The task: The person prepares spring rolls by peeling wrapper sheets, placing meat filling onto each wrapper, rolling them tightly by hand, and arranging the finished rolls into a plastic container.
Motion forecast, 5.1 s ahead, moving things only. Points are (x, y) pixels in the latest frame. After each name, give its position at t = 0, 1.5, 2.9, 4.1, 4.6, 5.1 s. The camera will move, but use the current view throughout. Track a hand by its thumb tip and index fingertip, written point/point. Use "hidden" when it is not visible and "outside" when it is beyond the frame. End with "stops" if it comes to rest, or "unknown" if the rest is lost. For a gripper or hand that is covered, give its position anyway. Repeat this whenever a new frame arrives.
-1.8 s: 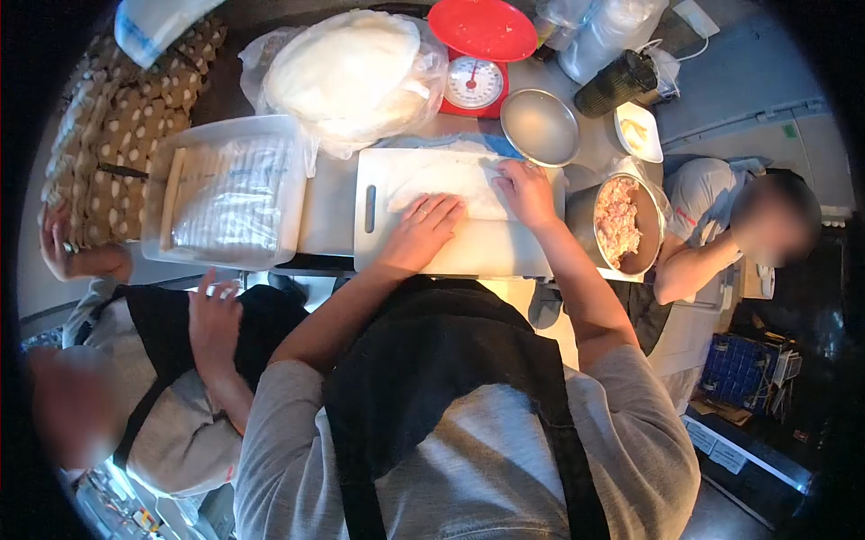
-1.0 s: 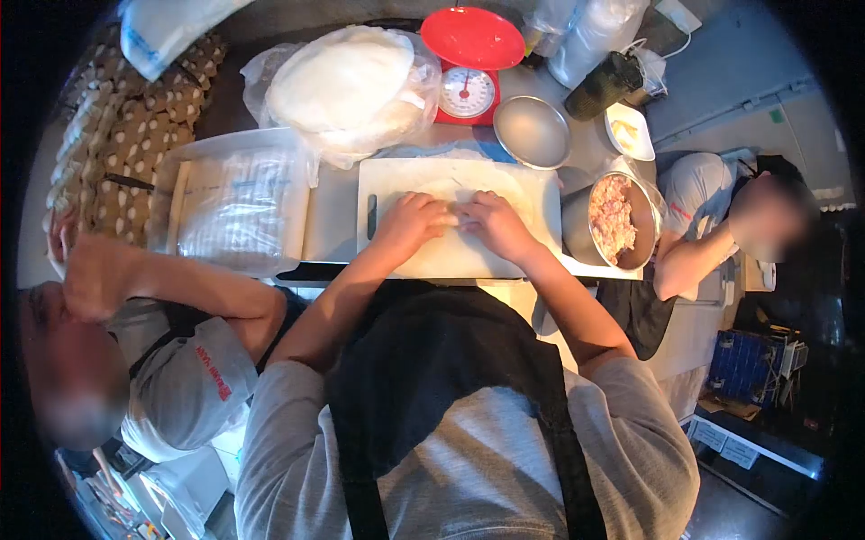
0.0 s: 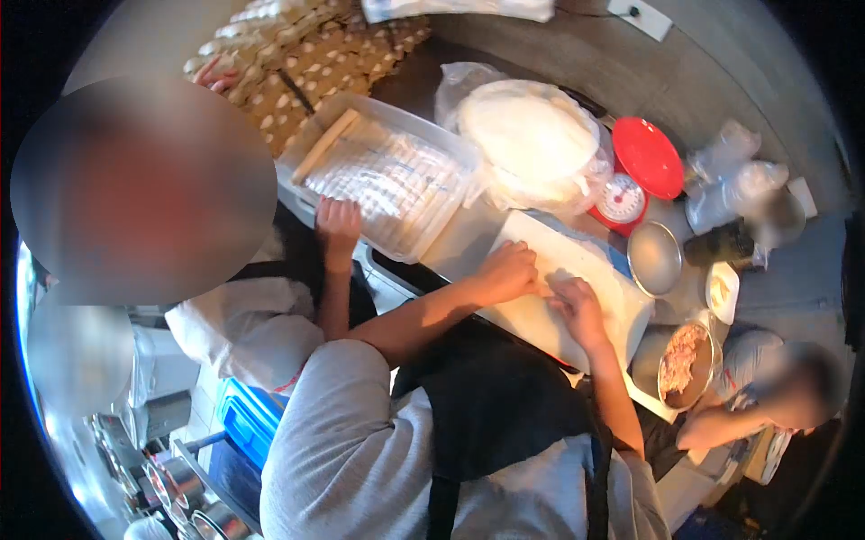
spring roll: (543, 288) (547, 291) (570, 310) (561, 306) (579, 291) (587, 276)
left hand: (534, 292)/(537, 276) (590, 269)/(591, 269) (571, 298)/(595, 279) (538, 304)/(541, 291) (551, 287)/(566, 270) (565, 281)/(581, 246)
right hand: (553, 303)/(555, 289) (548, 304)/(553, 287) (591, 336)/(597, 320) (575, 327)/(585, 312) (599, 311)/(607, 291) (591, 291)/(615, 262)

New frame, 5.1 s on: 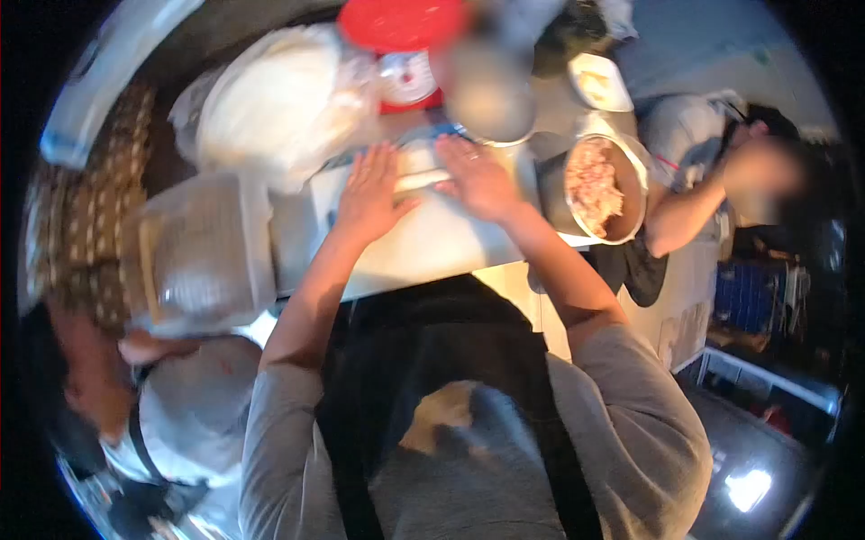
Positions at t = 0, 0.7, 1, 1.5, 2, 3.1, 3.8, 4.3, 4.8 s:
spring roll: (422, 180) (428, 181) (440, 215) (434, 198) (433, 203) (404, 218) (453, 203) (444, 207) (437, 208)
left hand: (404, 203)/(392, 158) (405, 196)/(409, 174) (409, 226)/(414, 209) (402, 206)/(403, 190) (400, 225)/(399, 196) (380, 236)/(375, 209) (412, 222)/(418, 207) stops
right hand: (440, 189)/(442, 143) (451, 191)/(450, 181) (466, 220)/(464, 212) (471, 201)/(462, 188) (473, 146)/(480, 121) (417, 212)/(419, 190) (423, 215)/(433, 181) (453, 217)/(470, 188) (451, 212)/(467, 181)

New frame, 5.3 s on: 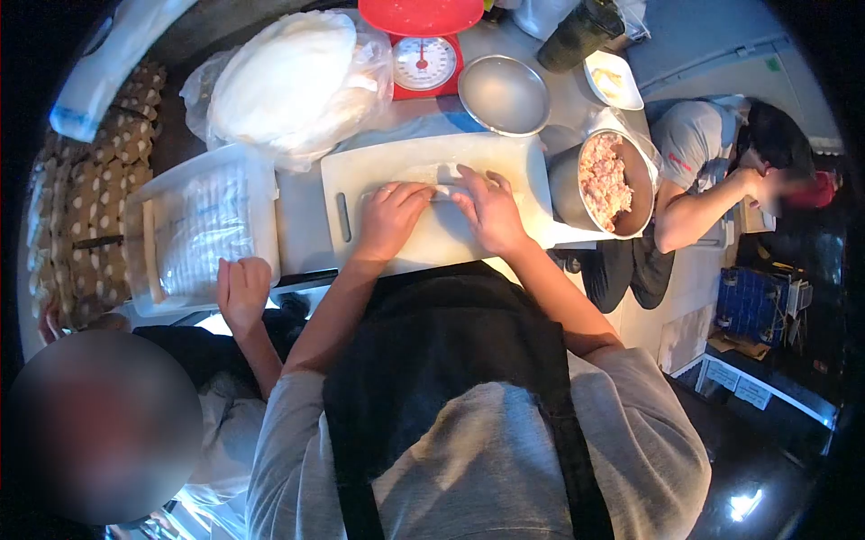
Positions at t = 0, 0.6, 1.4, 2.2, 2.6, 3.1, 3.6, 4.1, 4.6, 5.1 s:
spring roll: (443, 192) (449, 175) (448, 168) (443, 170) (400, 201) (429, 212) (412, 214) (409, 218) (405, 243) (413, 245)
left hand: (426, 205)/(430, 193) (425, 187)/(431, 168) (430, 175)/(430, 158) (403, 189)/(403, 166) (400, 186)/(399, 173) (473, 206)/(442, 211) (460, 209)/(428, 212) (458, 217)/(427, 218) (467, 246)/(420, 252) (472, 252)/(426, 258)
right hand: (454, 201)/(463, 170) (479, 191)/(473, 173) (469, 185)/(463, 169) (441, 186)/(437, 162) (422, 220)/(419, 197) (448, 288)/(441, 214) (453, 274)/(435, 212) (445, 281)/(422, 218) (467, 292)/(413, 241) (445, 304)/(409, 249)

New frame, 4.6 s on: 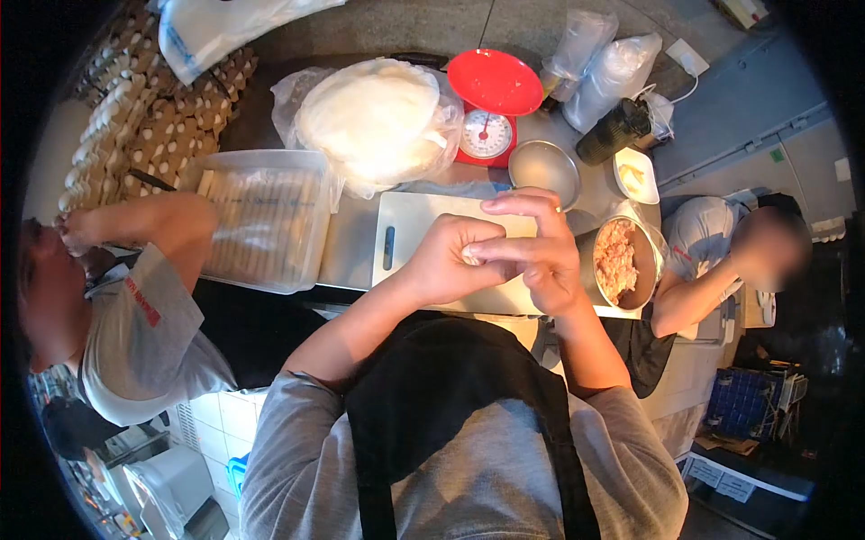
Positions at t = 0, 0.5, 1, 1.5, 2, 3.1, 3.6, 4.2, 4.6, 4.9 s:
spring roll: (472, 254) (474, 259) (448, 229) (467, 221) (475, 236) hidden (472, 240) (451, 258) (439, 259) (439, 258)
left hand: (510, 271)/(475, 268) (512, 278)/(477, 276) (385, 168)/(399, 169) (498, 239)/(476, 236) (501, 243)/(486, 245) (521, 283)/(503, 280) (457, 178)/(453, 181) (420, 259)/(418, 241) (420, 254)/(415, 248) (415, 250)/(410, 240)
right hand: (519, 284)/(481, 250) (497, 296)/(474, 258) (494, 260)/(488, 231) (496, 254)/(504, 218) (466, 264)/(473, 227) (524, 293)/(495, 262) (477, 282)/(475, 234) (489, 278)/(485, 256) (474, 271)/(468, 256) (470, 275)/(466, 256)

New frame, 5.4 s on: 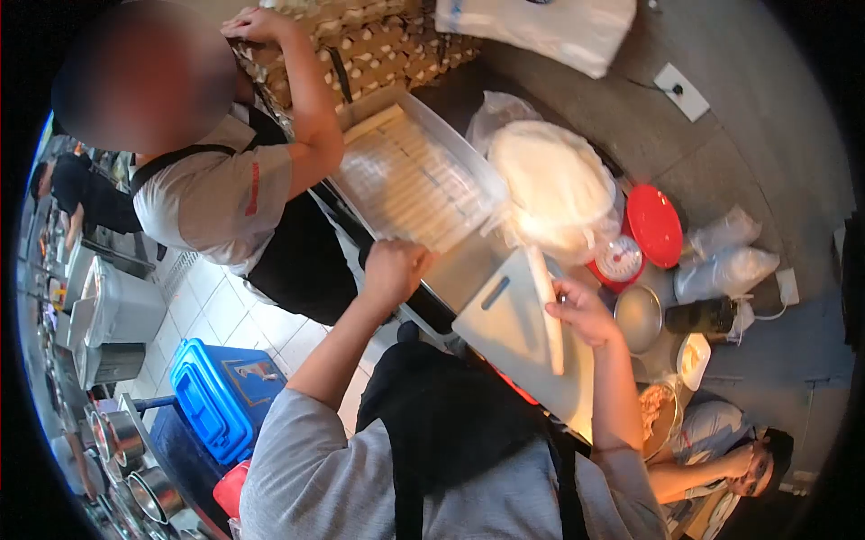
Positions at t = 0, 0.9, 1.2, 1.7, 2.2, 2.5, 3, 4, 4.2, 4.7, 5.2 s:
spring roll: (547, 308) (363, 134) (367, 135) stops
clear plastic container of rolls: (409, 175) (397, 185) (397, 187) (396, 189) (406, 189) (404, 179) stops
round wrapper sheet: hidden hidden hidden hidden (538, 142) (546, 156) (552, 167) (555, 162) (555, 157) (563, 163) (615, 189)
left hand: (432, 260)/(421, 262) (347, 164)/(349, 165) (338, 159)/(340, 160) (335, 162)/(337, 163) (340, 154)/(341, 152) (411, 152)/(407, 145) (489, 179)/(490, 172) (521, 137)/(518, 132) (535, 147)/(533, 140) (518, 125)/(531, 117) (534, 168)/(548, 152)
right hand: (543, 307)/(540, 293) (381, 134)/(374, 126) (393, 125)/(386, 115) (382, 131)/(375, 122) (507, 145)/(508, 132) (522, 180)/(528, 167) (539, 173)/(538, 172) (527, 171)/(534, 166) (537, 138)/(544, 144) (569, 168)/(570, 167) (654, 211)/(659, 204)

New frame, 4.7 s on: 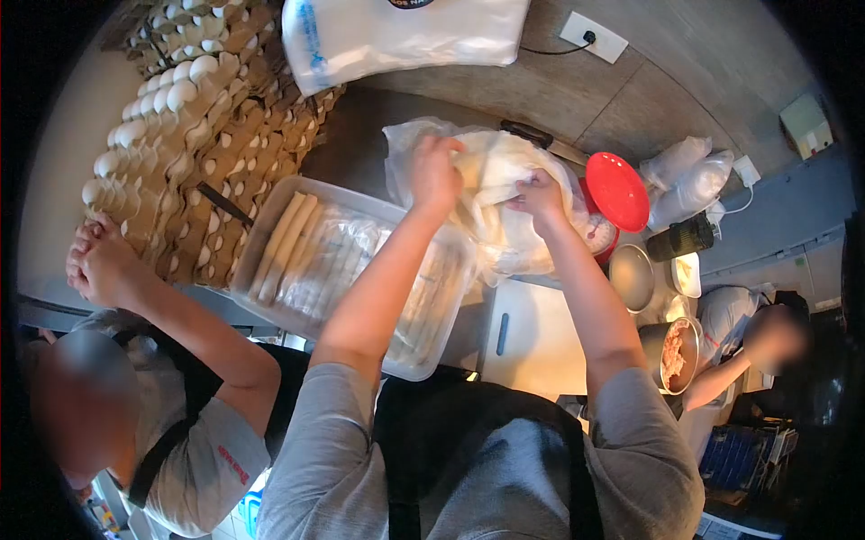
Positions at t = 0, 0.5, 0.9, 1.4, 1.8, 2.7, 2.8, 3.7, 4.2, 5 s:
round wrapper sheet: (507, 175) (577, 188) (675, 225) (678, 254) (683, 251) (570, 243) (593, 261) (570, 345) (557, 348) (569, 334)
left hand: (447, 163)/(457, 147) (477, 192)/(482, 167) (462, 190)/(459, 157) (457, 171)/(433, 151) (467, 161)/(450, 155) (618, 288)/(610, 284) (639, 307)/(634, 301) (534, 340)/(537, 314) (512, 348)/(520, 325) (530, 312)/(535, 289)
right hand: (515, 180)/(515, 176) (626, 198)/(627, 187) (747, 229)/(747, 211) (743, 241)/(743, 223) (735, 223)/(734, 203) (610, 194)/(600, 184) (644, 264)/(623, 247) (609, 352)/(607, 344) (605, 321)/(608, 315) (613, 333)/(614, 325)

